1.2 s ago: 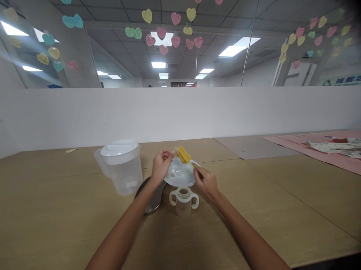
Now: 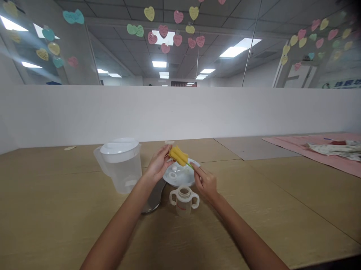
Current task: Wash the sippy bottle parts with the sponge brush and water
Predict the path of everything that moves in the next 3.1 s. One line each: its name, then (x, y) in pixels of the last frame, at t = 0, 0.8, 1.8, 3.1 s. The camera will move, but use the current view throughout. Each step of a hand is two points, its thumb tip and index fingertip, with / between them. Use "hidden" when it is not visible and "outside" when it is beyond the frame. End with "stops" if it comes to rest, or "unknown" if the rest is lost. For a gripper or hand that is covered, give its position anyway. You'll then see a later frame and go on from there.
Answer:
yellow sponge brush with green handle: (191, 164) (193, 168) (199, 164) (199, 167)
clear nipple with weighted straw: (170, 149) (151, 188) hidden (152, 196)
left hand: (171, 146)/(171, 148) (153, 186)/(152, 182) (184, 170)/(182, 164) (189, 171)/(189, 160)
right hand: (197, 173)/(190, 164) (202, 174)/(195, 169) (205, 168)/(202, 166) (198, 170)/(198, 171)

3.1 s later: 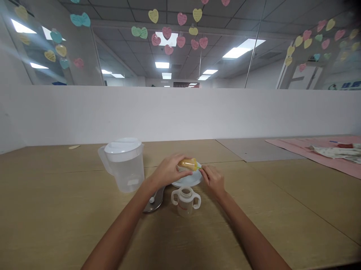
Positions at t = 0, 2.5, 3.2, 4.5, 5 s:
clear dome bottle cap: (186, 164) (154, 181) stops

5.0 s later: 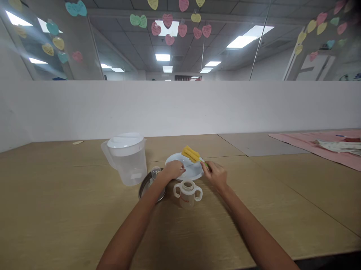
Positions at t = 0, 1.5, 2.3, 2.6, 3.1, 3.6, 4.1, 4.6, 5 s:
yellow sponge brush with green handle: (202, 161) (205, 162) (214, 153) (200, 161) (194, 166) (212, 161) (211, 184) stops
clear sippy bottle with white handles: (187, 194) (187, 194) (182, 156) (174, 152) (176, 159) (197, 170) (189, 197) (186, 197) (186, 197)
white screw collar ring: (182, 170) (151, 185) stops
right hand: (202, 164)/(205, 166) (205, 164)/(207, 165) (215, 161)/(216, 153) (206, 167)/(202, 159) (199, 170)/(196, 165) (216, 166)/(217, 168) (209, 175)/(211, 177) (201, 161)/(201, 161) (192, 153)/(192, 153)

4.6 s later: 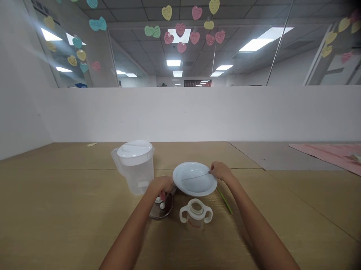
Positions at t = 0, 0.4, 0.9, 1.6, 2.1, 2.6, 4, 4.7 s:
clear nipple with weighted straw: (165, 199) (164, 199) (179, 164) (195, 167) (199, 173) (198, 173) (197, 156) (196, 161)
thin wire straw brush: (197, 176) (194, 173) (192, 169) (219, 172) (215, 165) (207, 164) hidden (198, 187)
left hand: (169, 195)/(169, 197) (173, 192)/(173, 190) (175, 165)/(178, 163) (195, 166)/(199, 171) (200, 173)/(200, 179) (198, 174)/(201, 179) (194, 157)/(197, 161) (196, 163)/(197, 166)
right hand: (212, 172)/(212, 171) (203, 163)/(203, 163) (194, 158)/(194, 168) (210, 163)/(204, 169) (209, 161)/(203, 169) (202, 156)/(197, 168) unknown

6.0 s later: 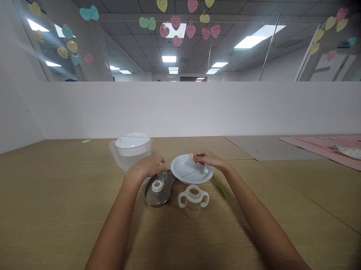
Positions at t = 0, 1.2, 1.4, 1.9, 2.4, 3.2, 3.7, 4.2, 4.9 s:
clear nipple with weighted straw: (195, 160) (187, 161) (184, 164) (189, 170) (193, 168) (199, 165) (192, 177) (192, 181) hidden
white screw collar ring: (157, 185) (161, 170) (166, 168) (176, 154) (188, 162) (203, 173) (192, 186) (193, 190) (192, 189)
left hand: (167, 168)/(166, 165) (158, 166)/(163, 165) (163, 162)/(168, 162) (170, 152)/(181, 146) (193, 166)/(219, 155) (201, 204)/(192, 181) (199, 200)/(184, 175) stops
right hand: (196, 161)/(194, 165) (189, 165)/(186, 167) (185, 168)/(183, 170) (194, 167)/(185, 166) (187, 163)/(185, 156) (193, 170)/(201, 174) (194, 182)/(187, 180) (197, 182)/(188, 186) (188, 177)/(185, 176)

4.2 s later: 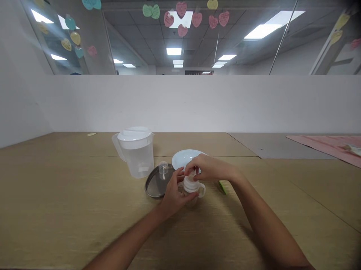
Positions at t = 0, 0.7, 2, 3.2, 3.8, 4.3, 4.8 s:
clear dome bottle cap: (164, 170) (164, 170) (164, 170) (192, 177) (194, 176) (192, 173) (195, 172)
left hand: (197, 194)/(184, 168) (197, 193)/(185, 169) (164, 173)/(164, 162) (197, 193)/(188, 170) (195, 192)/(186, 169) (196, 193)/(185, 169) (199, 195)/(191, 174)
right hand: (196, 177)/(187, 180) (188, 171)/(185, 170) (185, 175)/(187, 170) (197, 185)/(187, 173) (194, 188)/(187, 172) (185, 175)/(192, 173) (188, 175)/(198, 170)

